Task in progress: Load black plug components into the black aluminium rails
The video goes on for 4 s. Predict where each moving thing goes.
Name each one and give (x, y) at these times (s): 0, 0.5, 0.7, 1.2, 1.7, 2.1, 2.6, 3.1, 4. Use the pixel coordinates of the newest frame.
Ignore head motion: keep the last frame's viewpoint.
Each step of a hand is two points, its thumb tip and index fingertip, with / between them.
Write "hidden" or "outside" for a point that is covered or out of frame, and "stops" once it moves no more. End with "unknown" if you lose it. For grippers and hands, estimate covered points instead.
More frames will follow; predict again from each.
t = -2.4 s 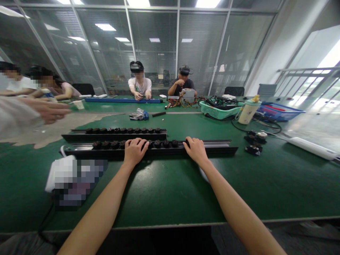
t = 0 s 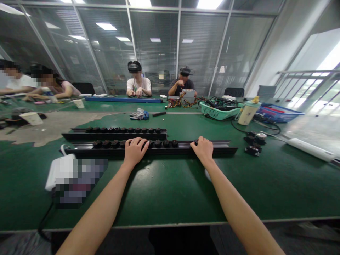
black plug socket module: (197, 143) (198, 143) (198, 143) (199, 143) (199, 143) (201, 143) (203, 143) stops
right hand: (195, 142)/(198, 142) (196, 142)/(199, 141) (196, 141)/(200, 141) (196, 141)/(200, 142) (196, 141)/(199, 142) (198, 141)/(201, 142) (200, 141)/(203, 141) stops

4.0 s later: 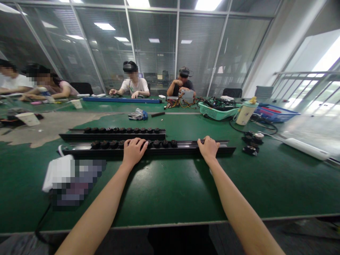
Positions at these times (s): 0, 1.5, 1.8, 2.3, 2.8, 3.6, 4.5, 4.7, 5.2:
black plug socket module: (203, 143) (207, 142) (208, 142) (209, 142) (211, 143) (215, 143) stops
right hand: (201, 139)/(203, 141) (205, 140)/(207, 141) (205, 140)/(208, 141) (207, 140)/(209, 141) (208, 140)/(210, 141) (213, 140)/(215, 141) (209, 141)/(215, 142) stops

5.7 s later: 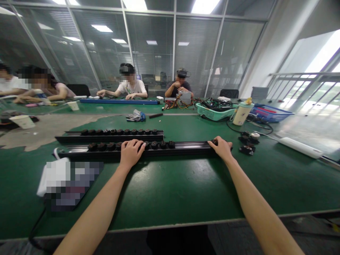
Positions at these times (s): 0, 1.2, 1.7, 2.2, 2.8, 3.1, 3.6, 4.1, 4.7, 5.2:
black plug socket module: (216, 143) (217, 143) (218, 143) (219, 143) (221, 143) (222, 143) (223, 144) (228, 144) (233, 144) (238, 145)
right hand: (210, 142)/(214, 143) (212, 141)/(216, 142) (212, 141)/(216, 142) (214, 140)/(217, 142) (216, 140)/(219, 142) (216, 139)/(220, 142) (218, 142)/(223, 143) (223, 142)/(227, 145) (227, 142)/(232, 144) (234, 145)/(239, 144)

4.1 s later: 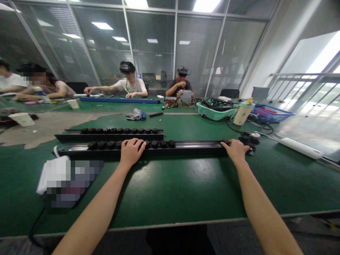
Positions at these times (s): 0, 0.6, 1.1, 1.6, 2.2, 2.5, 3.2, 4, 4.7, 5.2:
black plug socket module: (229, 144) (233, 144) (239, 145) (266, 157) stops
right hand: (223, 142)/(228, 145) (228, 142)/(233, 144) (234, 145)/(239, 144) (247, 146)/(253, 144) (172, 147)/(167, 141) (171, 146)/(166, 142) (171, 145)/(165, 143) (172, 145)/(168, 143) stops

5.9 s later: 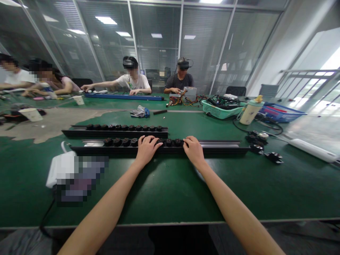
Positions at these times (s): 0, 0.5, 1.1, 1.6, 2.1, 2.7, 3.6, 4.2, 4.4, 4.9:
left hand: (161, 143)/(161, 140) (160, 145)/(159, 139) (161, 148)/(159, 139) (161, 148)/(158, 140) (159, 148)/(158, 137) (160, 148)/(158, 138) (159, 146)/(158, 138) (168, 151)/(166, 136) (168, 151)/(167, 136) (168, 150)/(168, 134)

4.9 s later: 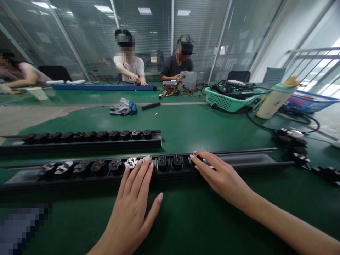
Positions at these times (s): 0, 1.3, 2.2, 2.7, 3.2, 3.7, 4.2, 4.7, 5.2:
black plug socket module: (194, 161) (202, 162) (209, 161) (214, 160) (218, 160) (224, 159) (230, 158) (236, 157) (243, 157)
left hand: (158, 196)/(157, 165) (164, 209)/(166, 177) stops
right hand: (203, 169)/(188, 158) (207, 165)/(196, 161) (215, 161)/(204, 160) (220, 160)/(209, 160) (224, 160)/(215, 160) (227, 160)/(220, 160) (237, 158)/(228, 161) (241, 156)/(235, 160) (246, 158)/(240, 159)

